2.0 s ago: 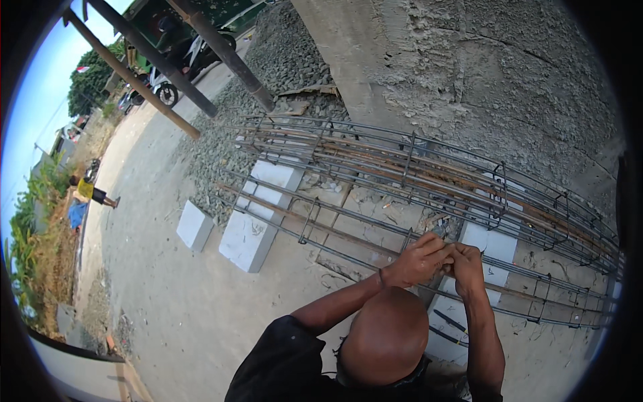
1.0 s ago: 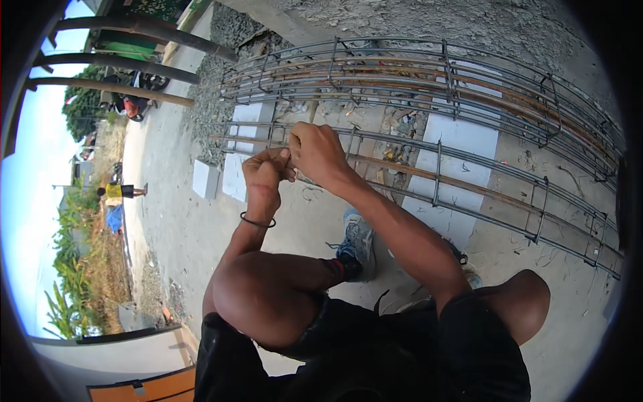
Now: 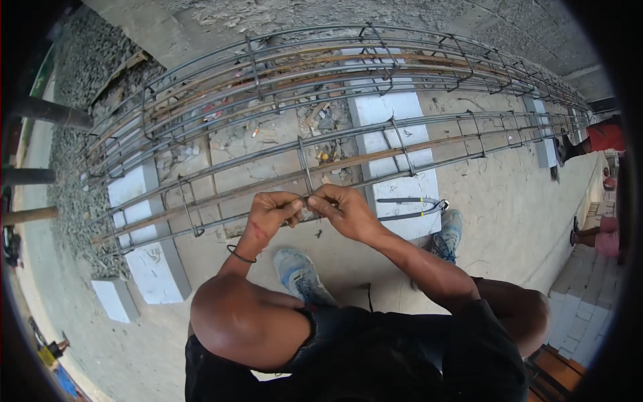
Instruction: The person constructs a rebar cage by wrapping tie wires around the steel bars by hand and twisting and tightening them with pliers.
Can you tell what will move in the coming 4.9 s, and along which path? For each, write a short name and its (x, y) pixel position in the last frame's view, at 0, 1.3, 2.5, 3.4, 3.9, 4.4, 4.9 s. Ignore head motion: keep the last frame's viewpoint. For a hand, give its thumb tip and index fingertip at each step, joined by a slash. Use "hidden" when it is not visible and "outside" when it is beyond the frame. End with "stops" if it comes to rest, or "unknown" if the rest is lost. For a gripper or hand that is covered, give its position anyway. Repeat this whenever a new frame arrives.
thin tie wire: (305, 200) (330, 220) (312, 198) (318, 205) (315, 210) stops
left hand: (301, 204)/(304, 207) (323, 222)/(326, 226) (280, 203)/(283, 199) (313, 204)/(315, 203) (310, 206)/(313, 208) (301, 198)/(310, 208) (307, 208)/(314, 208)
right hand: (314, 204)/(315, 202) (339, 224)/(337, 224) (327, 198)/(327, 195) (323, 201)/(322, 199) (317, 213)/(319, 212) (315, 216)/(320, 212) (317, 210)/(322, 210)

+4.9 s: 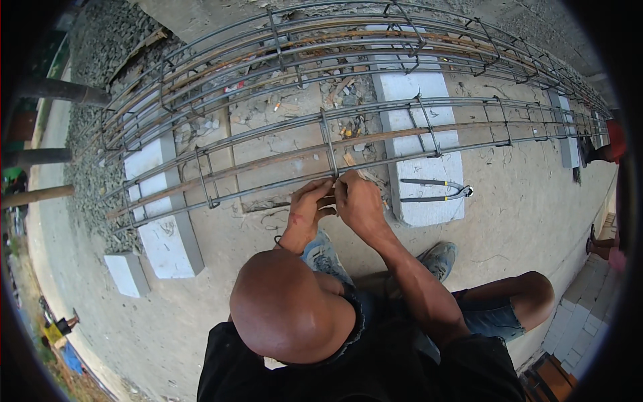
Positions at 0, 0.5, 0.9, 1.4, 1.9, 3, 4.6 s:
pincer pliers with dark and yellow handles: (440, 190) (440, 190) (440, 190) (440, 190) (440, 190) (440, 190) (387, 196)
thin tie wire: (335, 182) (335, 182) (336, 181) (338, 182) (348, 187) (335, 173) (338, 176)
left hand: (329, 182)/(336, 184) (334, 185)/(340, 187) (336, 186)/(341, 195) (337, 181)/(340, 191) (394, 160)/(380, 179) (334, 160)/(321, 165) (344, 161)/(325, 162)
right hand: (339, 184)/(345, 185) (337, 178)/(345, 172) (346, 183)/(350, 180) (348, 180)/(351, 184) (343, 188)/(346, 185) (351, 170)/(344, 185) (397, 215)/(374, 197)

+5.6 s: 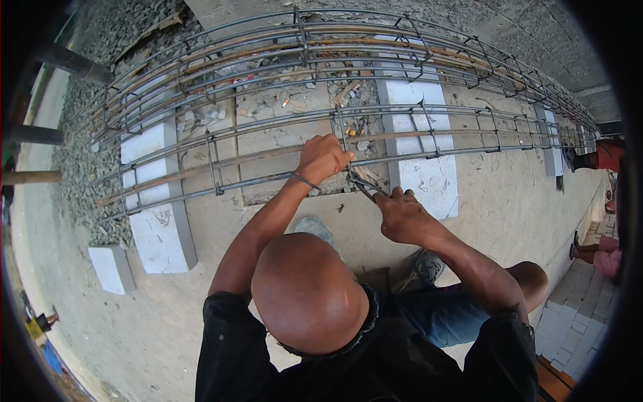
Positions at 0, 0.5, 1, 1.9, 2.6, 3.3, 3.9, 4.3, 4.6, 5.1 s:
pincer pliers with dark and yellow handles: (378, 196) (377, 210) (365, 214) (376, 216) (382, 214) (377, 217) (374, 217) (377, 216) (388, 208) (367, 216)
left hand: (352, 157)/(333, 154) (352, 156)/(334, 153) (349, 148)/(333, 157) (373, 174)/(367, 187) (374, 183)/(374, 191) (375, 175)/(371, 190) (373, 187)/(369, 201) (381, 186)/(378, 200) (382, 181)/(380, 193) (378, 199)/(370, 219)
right hand: (389, 220)/(382, 201) (373, 210)/(382, 206) (379, 204)/(370, 217) (363, 231)/(375, 222) (382, 235)/(389, 230) (377, 247)/(386, 231) (365, 240)/(367, 247) (367, 241)/(369, 246) (387, 237)/(403, 219) (369, 253)/(373, 247)

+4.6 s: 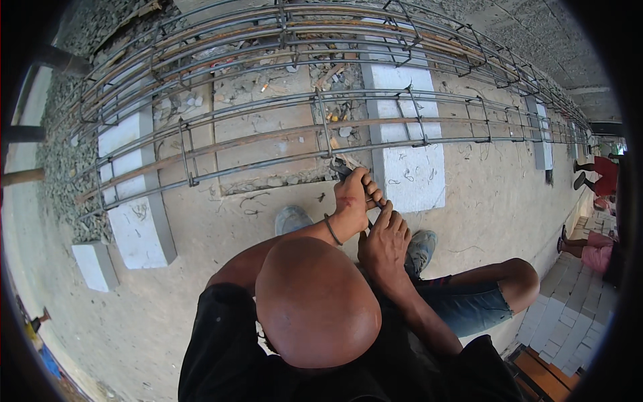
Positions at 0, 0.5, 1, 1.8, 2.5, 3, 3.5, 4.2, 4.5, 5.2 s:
pincer pliers with dark and yellow handles: (372, 197) (349, 205) (357, 214) (349, 211) (370, 225) (379, 216) (382, 222) stops
thin tie wire: hidden hidden hidden hidden hidden (238, 201) (278, 185) (376, 34) (434, 77) hidden
left hand: (366, 169)/(363, 181) (361, 188)/(353, 209) (362, 172)/(356, 188) (355, 184)/(343, 201) (369, 226)/(361, 228) (238, 210)/(236, 201) (272, 189)/(273, 180) (371, 37)/(369, 30) (432, 79)/(432, 72) (459, 92)/(454, 80)
right hand: (371, 228)/(388, 209) (351, 245)/(355, 239) (350, 244)/(348, 238) (367, 227)/(362, 233) (374, 232)/(379, 237) (360, 236)/(364, 222) (476, 235)/(480, 215) (518, 241)/(519, 242) (528, 235)/(532, 235) (530, 202)/(532, 202)

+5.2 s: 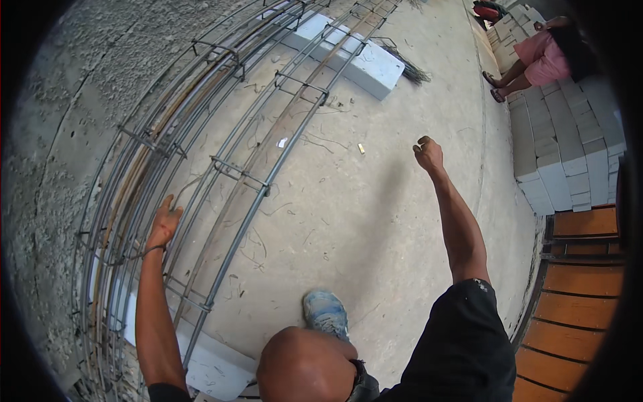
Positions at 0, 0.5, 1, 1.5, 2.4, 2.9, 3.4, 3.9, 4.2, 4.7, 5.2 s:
thin tie wire: hidden hidden hidden (177, 219) (146, 319) (144, 393) outside outside outside outside outside
bundle of tie wires: (410, 69) (410, 69) (411, 71) (397, 126) (318, 233) outside (275, 366) stops
left hand: (181, 209)/(172, 195) (171, 215)/(161, 204) (172, 221)/(168, 212) (180, 220)/(176, 216) (131, 329)/(129, 321) (135, 400)/(134, 381) outside outside outside outside outside
right hand: (415, 148)/(419, 143) (423, 83)/(424, 74) (416, 81)/(419, 75) (404, 160)/(400, 159) (332, 233)/(345, 232) (358, 371)/(360, 361) (302, 330)/(307, 322) (240, 387)/(229, 375) outside unknown

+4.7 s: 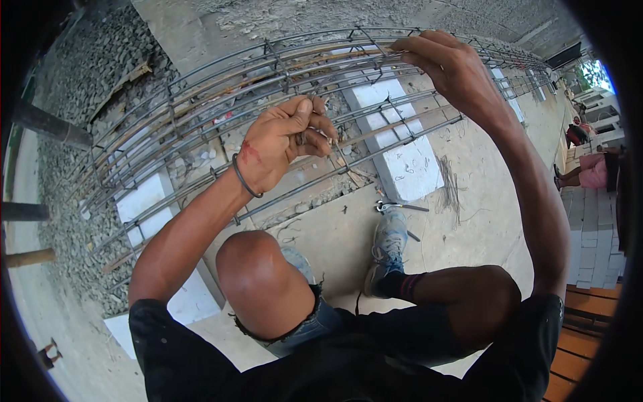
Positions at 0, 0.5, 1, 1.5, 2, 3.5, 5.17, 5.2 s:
thin tie wire: (347, 95) (383, 145) (343, 140) (319, 156) (324, 154) (322, 152) (319, 141) (319, 141)
left hand: (307, 100)/(324, 111) (377, 155)/(378, 155) (310, 135)/(307, 134) (299, 151)/(297, 159) (308, 157)/(315, 152) (312, 139)/(311, 144) (325, 146)/(316, 141) (327, 146)/(318, 142)
right hand: (404, 71)/(398, 53) (380, 104)/(369, 102) (382, 134)/(373, 133) (347, 161)/(344, 161) (335, 158)/(339, 160) (337, 159)/(338, 156) (325, 137)/(312, 130) (323, 137)/(308, 129)

